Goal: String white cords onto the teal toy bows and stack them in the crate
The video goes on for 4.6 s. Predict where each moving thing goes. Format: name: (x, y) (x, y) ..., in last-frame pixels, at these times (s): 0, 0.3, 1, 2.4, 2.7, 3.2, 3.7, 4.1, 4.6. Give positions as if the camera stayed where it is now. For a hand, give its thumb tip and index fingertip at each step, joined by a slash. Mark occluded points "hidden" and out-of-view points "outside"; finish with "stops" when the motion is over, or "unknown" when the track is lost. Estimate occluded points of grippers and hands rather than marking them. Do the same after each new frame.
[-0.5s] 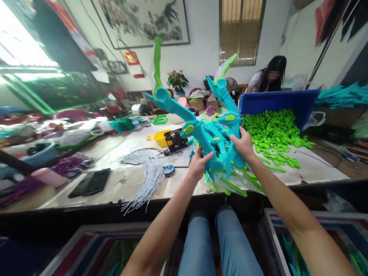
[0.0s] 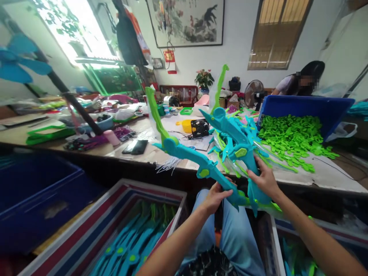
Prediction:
teal and green toy bow: (208, 169) (194, 217) (199, 223) (213, 241) (206, 234) stops
teal and green toy bow: (245, 152) (223, 205) (232, 201) (210, 197) stops
white cord: hidden hidden hidden hidden hidden (206, 176) (226, 179) (247, 195) (263, 213)
white cord: hidden hidden hidden hidden hidden (206, 171) (231, 171) (254, 183) (260, 201)
left hand: (233, 191)/(230, 181) (220, 212)/(218, 209) (219, 219)/(218, 215) (216, 243)/(217, 227) (198, 209)/(199, 211) (209, 172)/(209, 174) (252, 189)/(250, 193) (269, 231)/(271, 232) (275, 237)/(282, 239)
right hand: (246, 169)/(248, 154) (242, 215)/(232, 204) (249, 219)/(239, 199) (177, 166)/(175, 167) (176, 166)/(176, 169) (210, 184)/(209, 187) (241, 199)/(243, 206) (284, 226)/(283, 231) (283, 235)/(279, 236)

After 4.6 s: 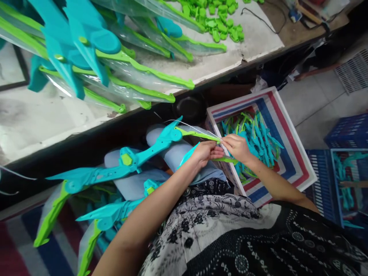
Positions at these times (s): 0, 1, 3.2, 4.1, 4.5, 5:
teal and green toy bow: (150, 191) (150, 191) (150, 191) (150, 191) (150, 191) (162, 187)
white cord: (201, 132) hidden (238, 156) (231, 166) (151, 204) (144, 230)
white cord: (193, 126) (192, 113) (163, 166) stops
left hand: (216, 145)/(221, 144) (217, 129)/(219, 130) (140, 198)/(141, 190) (231, 165)/(230, 170) (59, 245)/(63, 266) (100, 260)/(115, 238)
right hand: (221, 140)/(218, 141) (217, 127)/(215, 128) (241, 158)/(239, 158) (233, 159)/(233, 147) (238, 155)/(241, 140) (143, 210)/(130, 206)

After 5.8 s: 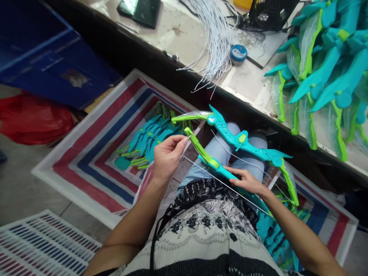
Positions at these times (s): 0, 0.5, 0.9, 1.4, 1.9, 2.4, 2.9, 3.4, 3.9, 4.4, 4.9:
teal and green toy bow: (231, 178) (230, 177) (230, 177) (230, 177) (230, 178) (229, 179) (227, 185) (226, 181) (223, 177) (227, 176) (237, 181)
white cord: (219, 181) (217, 178) (217, 180) (216, 181) (216, 182) (219, 184) (218, 188) (218, 168) (225, 186) (231, 184) (232, 178)
left hand: (187, 140)/(186, 140) (187, 138)/(187, 138) (186, 139)/(186, 141) (185, 136)/(184, 138) (184, 137)/(185, 139) (188, 137)/(185, 130) (183, 139)/(182, 133) (193, 131)/(198, 133) (185, 122)/(182, 124) (190, 120)/(185, 124) (191, 120)/(190, 124)
right hand: (230, 181)/(221, 169) (229, 180)/(221, 167) (228, 180)/(221, 168) (227, 180)/(220, 167) (227, 181)/(219, 167) (225, 178)/(220, 167) (182, 135)/(183, 138) (213, 106)/(212, 113) (189, 125)/(186, 126) (193, 121)/(184, 114) (193, 121)/(189, 125)

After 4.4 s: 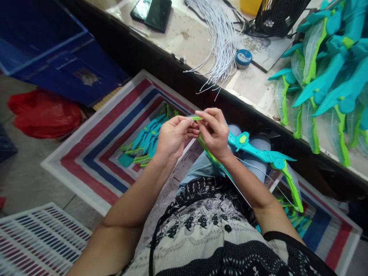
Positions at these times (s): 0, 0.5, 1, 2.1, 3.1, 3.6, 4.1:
teal and green toy bow: (229, 175) (238, 180) (238, 179) (244, 191) (243, 184) stops
teal and green toy bow: (243, 140) (243, 140) (243, 140) (243, 140) (245, 144) (253, 153) (257, 153)
white cord: (233, 182) (239, 177) (243, 177) (230, 196) stops
white cord: (256, 168) (256, 168) (256, 168) (256, 168) (240, 173) (255, 183) (260, 179)
left hand: (196, 119)/(191, 123) (197, 120)/(195, 123) (209, 124)/(205, 124) (177, 163)/(175, 162) (227, 139)/(227, 139) (231, 148)/(229, 147) (244, 151)/(236, 153)
right hand: (199, 120)/(190, 114) (198, 121)/(195, 124) (207, 118)/(205, 124) (235, 158)/(234, 153) (227, 141)/(227, 129) (247, 154)/(241, 141) (237, 146)/(236, 149)

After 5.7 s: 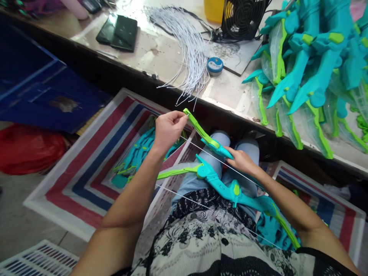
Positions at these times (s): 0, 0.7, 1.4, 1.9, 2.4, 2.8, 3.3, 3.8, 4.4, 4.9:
teal and green toy bow: (237, 159) (227, 161) (225, 162) (229, 159) (232, 161) (232, 162) (229, 162) (231, 165) (227, 166) (235, 170)
white cord: (230, 167) (226, 178) (217, 166) (210, 161) (214, 166) (216, 168) (215, 168) (218, 179) (218, 180) (224, 185)
left hand: (187, 117)/(189, 120) (181, 129)/(181, 127) (178, 130)/(182, 133) (169, 120)/(167, 123) (173, 120)/(171, 124) (175, 125)/(176, 126) (182, 126)/(179, 128) (178, 134)/(180, 135) (176, 135)/(178, 138) (155, 135)/(157, 132)
right hand: (228, 160)/(222, 148) (197, 130)/(193, 125) (195, 89)/(191, 97) (175, 122)/(173, 124) (175, 124)/(167, 121) (174, 126)/(176, 131) (180, 122)/(180, 127) (177, 129)/(176, 133) (180, 134)/(181, 138) (204, 148)/(203, 137)

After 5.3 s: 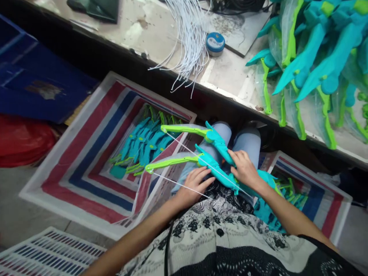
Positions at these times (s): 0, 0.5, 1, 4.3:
teal and green toy bow: (231, 181) (233, 171) (228, 163) hidden
teal and green toy bow: (239, 164) (234, 159) (230, 154) hidden
white cord: (207, 197) (233, 149) (247, 150) hidden
white cord: (221, 176) (233, 141) (247, 140) hidden
left hand: (203, 185)/(212, 181) (213, 163)/(221, 152) (224, 148)/(223, 147) (176, 96)/(177, 100)
right hand: (234, 166)/(226, 152) (230, 156)/(224, 153) (261, 149)/(254, 147) (336, 23)/(358, 25)

